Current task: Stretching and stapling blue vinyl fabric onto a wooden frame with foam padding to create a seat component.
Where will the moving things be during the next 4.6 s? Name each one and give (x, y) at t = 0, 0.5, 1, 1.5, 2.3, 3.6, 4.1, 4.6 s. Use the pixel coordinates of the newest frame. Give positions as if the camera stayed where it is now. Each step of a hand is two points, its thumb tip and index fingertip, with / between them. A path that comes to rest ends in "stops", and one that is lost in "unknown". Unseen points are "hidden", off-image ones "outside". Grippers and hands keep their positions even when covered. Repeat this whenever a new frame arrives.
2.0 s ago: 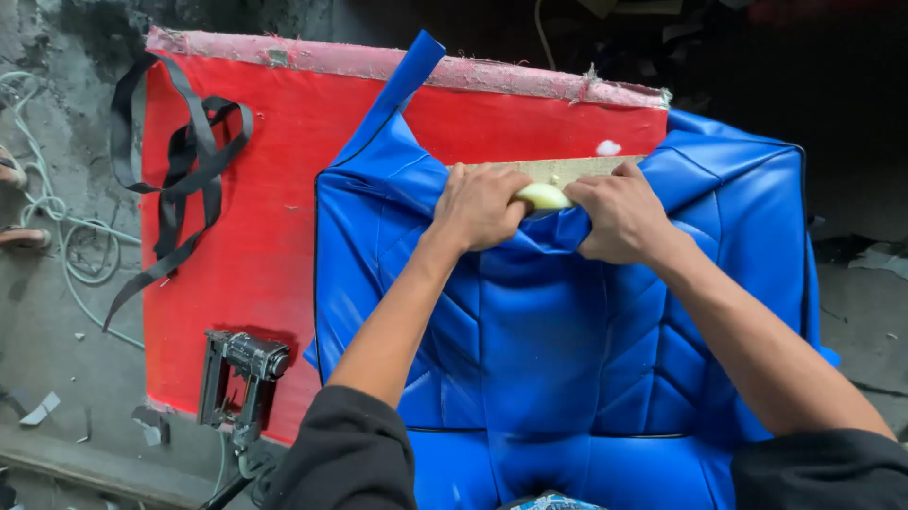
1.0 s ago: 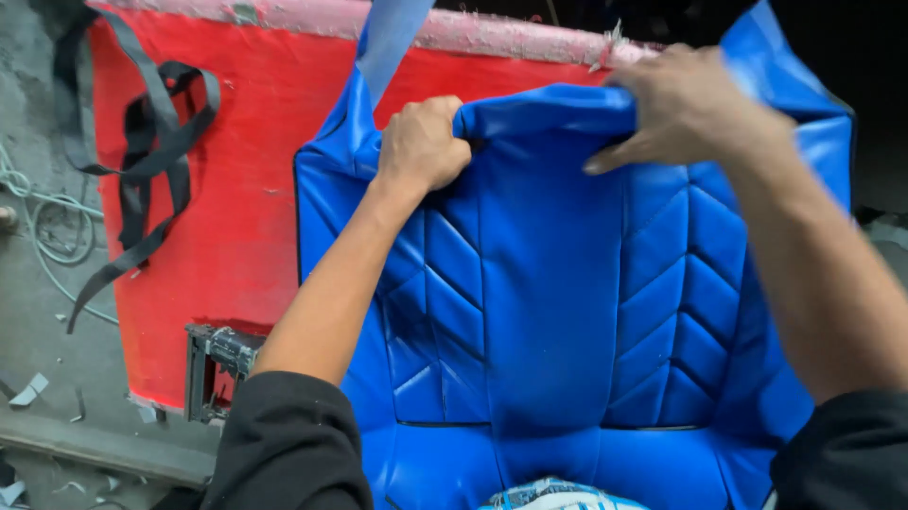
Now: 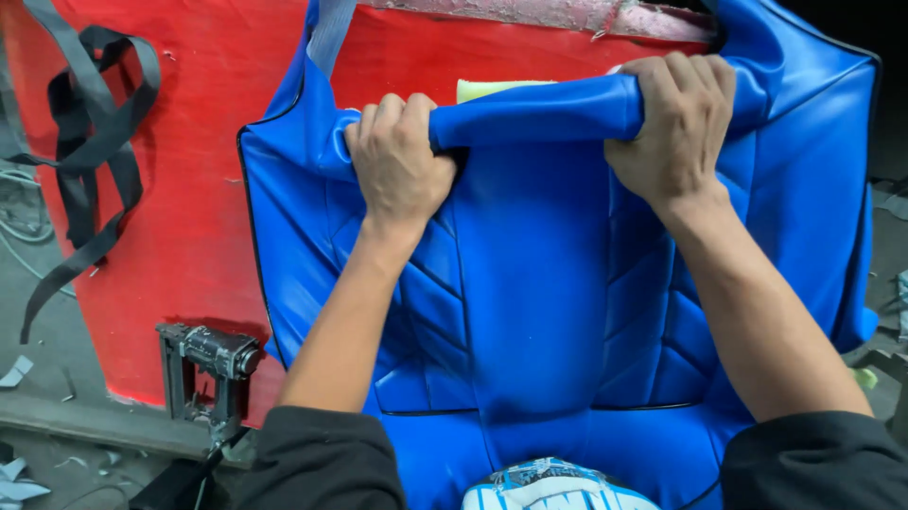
left hand: (427, 146)/(428, 128) (449, 84)/(428, 102) (421, 109)/(415, 100) (455, 109)/(442, 85) (541, 269)/(534, 218) (514, 111)/(490, 93) (523, 112)/(506, 107) unknown
right hand: (612, 113)/(622, 73) (615, 98)/(618, 76) (569, 72)/(615, 64) (464, 178)/(471, 104) (492, 112)/(488, 83) (547, 112)/(561, 86) unknown

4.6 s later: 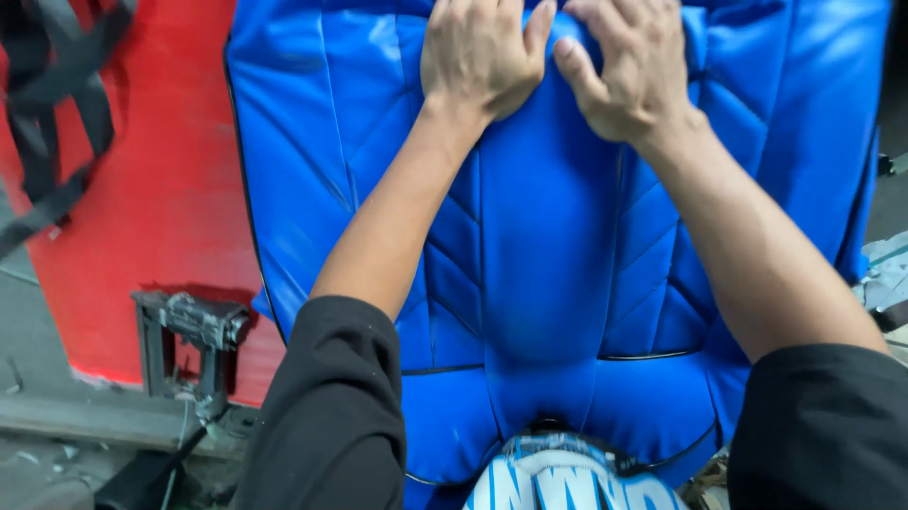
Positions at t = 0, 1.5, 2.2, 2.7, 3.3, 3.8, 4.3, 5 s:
blue vinyl padded seat with wooden back: hidden hidden (557, 422) (518, 211) (526, 206) (528, 210) (525, 202) (540, 205)
pneumatic staple gun: (189, 339) (189, 339) (189, 339) (189, 339) (190, 327) (407, 455) (466, 432) (350, 498)

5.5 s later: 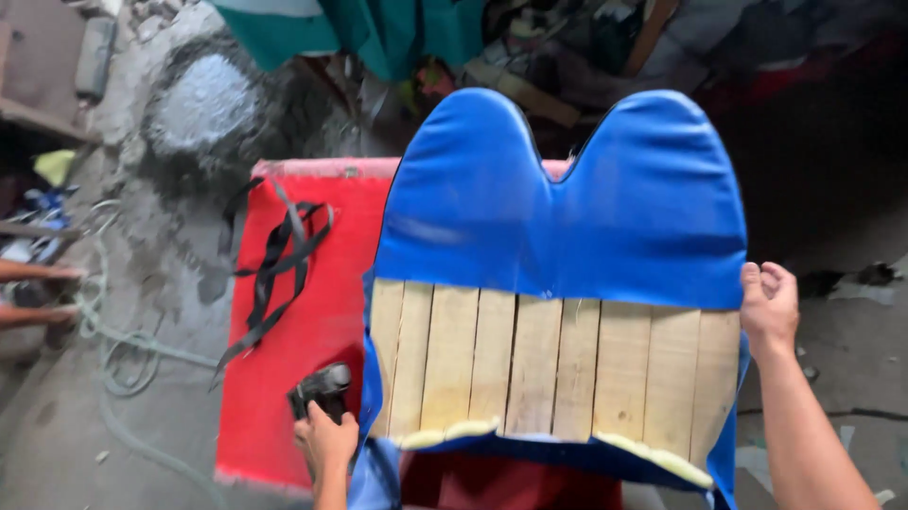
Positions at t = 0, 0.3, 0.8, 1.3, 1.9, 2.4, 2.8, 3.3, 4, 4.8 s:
blue vinyl padded seat with wooden back: (553, 295) (550, 293) (579, 200) (595, 339) (616, 350) (597, 343) (591, 310) (585, 301) (566, 294) (549, 283)
left hand: (339, 410)/(309, 399) (375, 263)/(381, 277) (236, 272)/(280, 240) (431, 414)/(420, 400) (372, 247)/(390, 266) (424, 210)/(424, 223) (430, 206)/(415, 186) (431, 175)/(422, 196) (458, 203)/(446, 199) (432, 207)/(434, 195)
right hand: (742, 266)/(758, 272) (731, 239)/(730, 250) (832, 193)/(764, 197) (801, 367)/(787, 355) (783, 370)/(789, 381) (571, 203)/(575, 186) (448, 205)/(468, 216) (459, 202)/(464, 205) (451, 187)/(457, 185) (475, 210)/(485, 200)

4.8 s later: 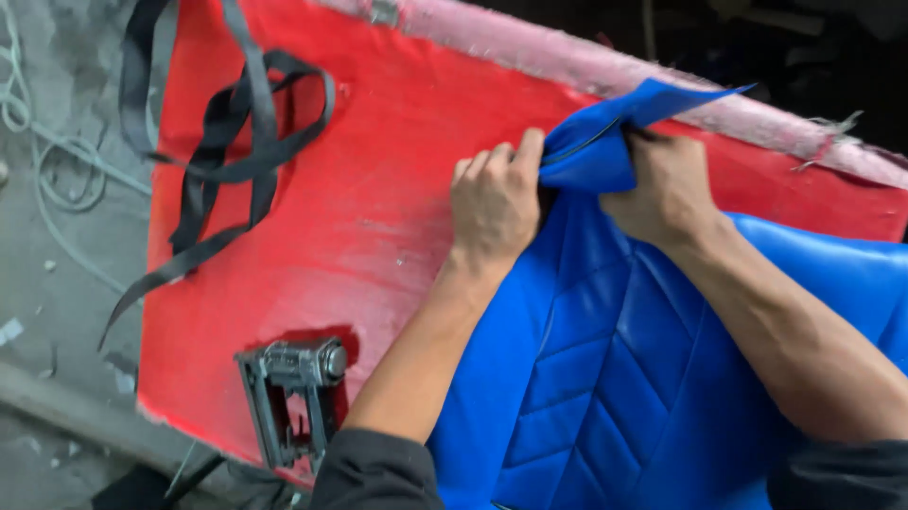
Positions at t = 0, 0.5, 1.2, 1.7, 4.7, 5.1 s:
blue vinyl padded seat with wooden back: (688, 382) (671, 377) (704, 384) (672, 385) hidden outside
left hand: (520, 170)/(531, 146) (558, 252)/(527, 193) (589, 188)/(499, 122) (515, 447)/(421, 424) outside outside
right hand: (580, 178)/(604, 164) (568, 157)/(635, 153) (575, 145)/(626, 144) (565, 141)/(605, 93) unknown

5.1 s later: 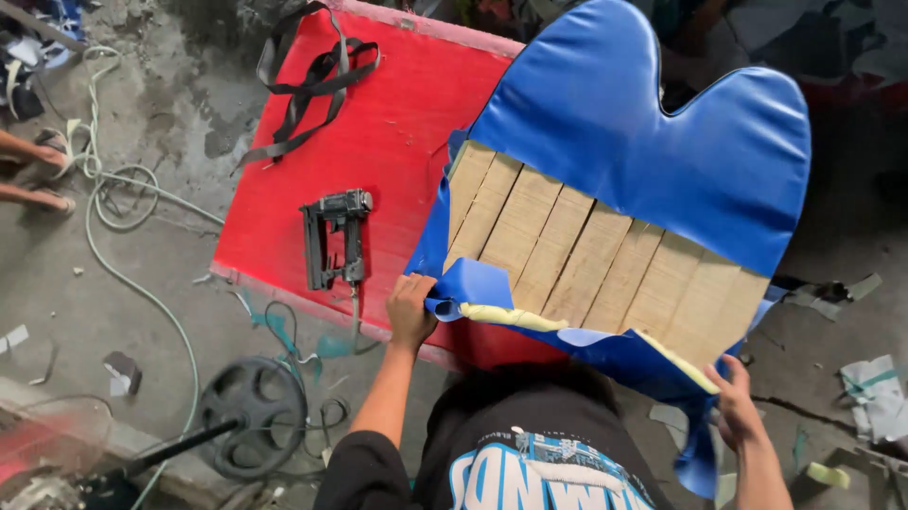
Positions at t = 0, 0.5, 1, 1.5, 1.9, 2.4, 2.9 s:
pneumatic staple gun: (336, 234) (336, 234) (336, 234) (336, 234) (336, 239) (405, 271) (398, 280)
left hand: (439, 296)/(438, 292) (425, 264)/(428, 256) (425, 250)/(429, 238) (391, 243)/(369, 216) (356, 266)/(331, 247) (405, 304)/(403, 311) (404, 308)/(401, 316)
right hand: (705, 362)/(728, 352) (439, 289)/(467, 259) (438, 270)/(465, 240) (458, 258)/(464, 239) (460, 256)/(465, 237) (460, 261)/(463, 240) (465, 254)/(466, 233)

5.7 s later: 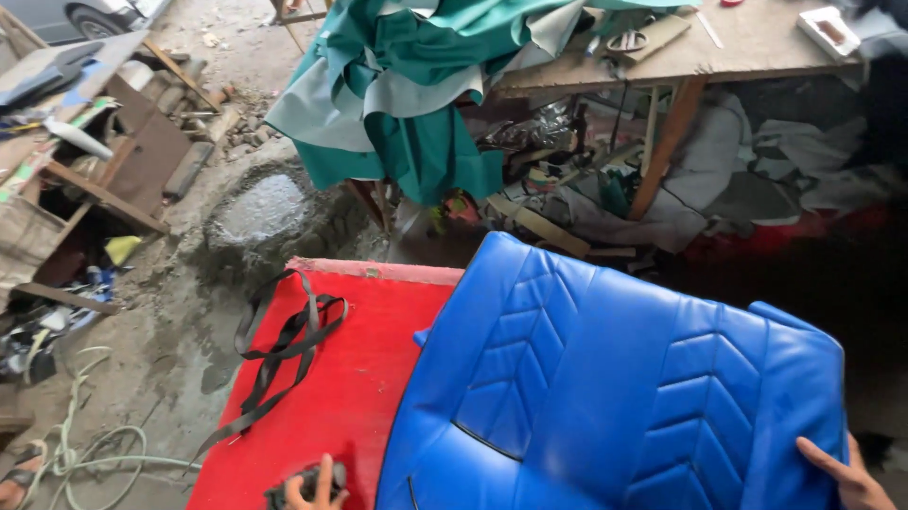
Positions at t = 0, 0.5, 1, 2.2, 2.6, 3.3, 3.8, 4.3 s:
blue vinyl padded seat with wooden back: (603, 404) (548, 425) (544, 448) (560, 395) (576, 412) (556, 426) (555, 418) (538, 431)
pneumatic staple gun: (305, 489) (281, 476) (281, 476) hidden hidden hidden hidden hidden
left hand: (338, 485)/(318, 451) (371, 387)/(347, 387) (431, 431)/(401, 414) (714, 346)/(672, 354) (746, 322)/(724, 302) (687, 354)/(674, 331) (680, 336)/(677, 335) (662, 336)/(665, 329)
right hand: (806, 434)/(843, 424) (749, 489)/(796, 468) (749, 458)/(774, 424) (725, 353)/(739, 359) (713, 357)/(718, 335) (699, 356)/(715, 344) (716, 361)/(715, 358) (718, 356)/(725, 364)

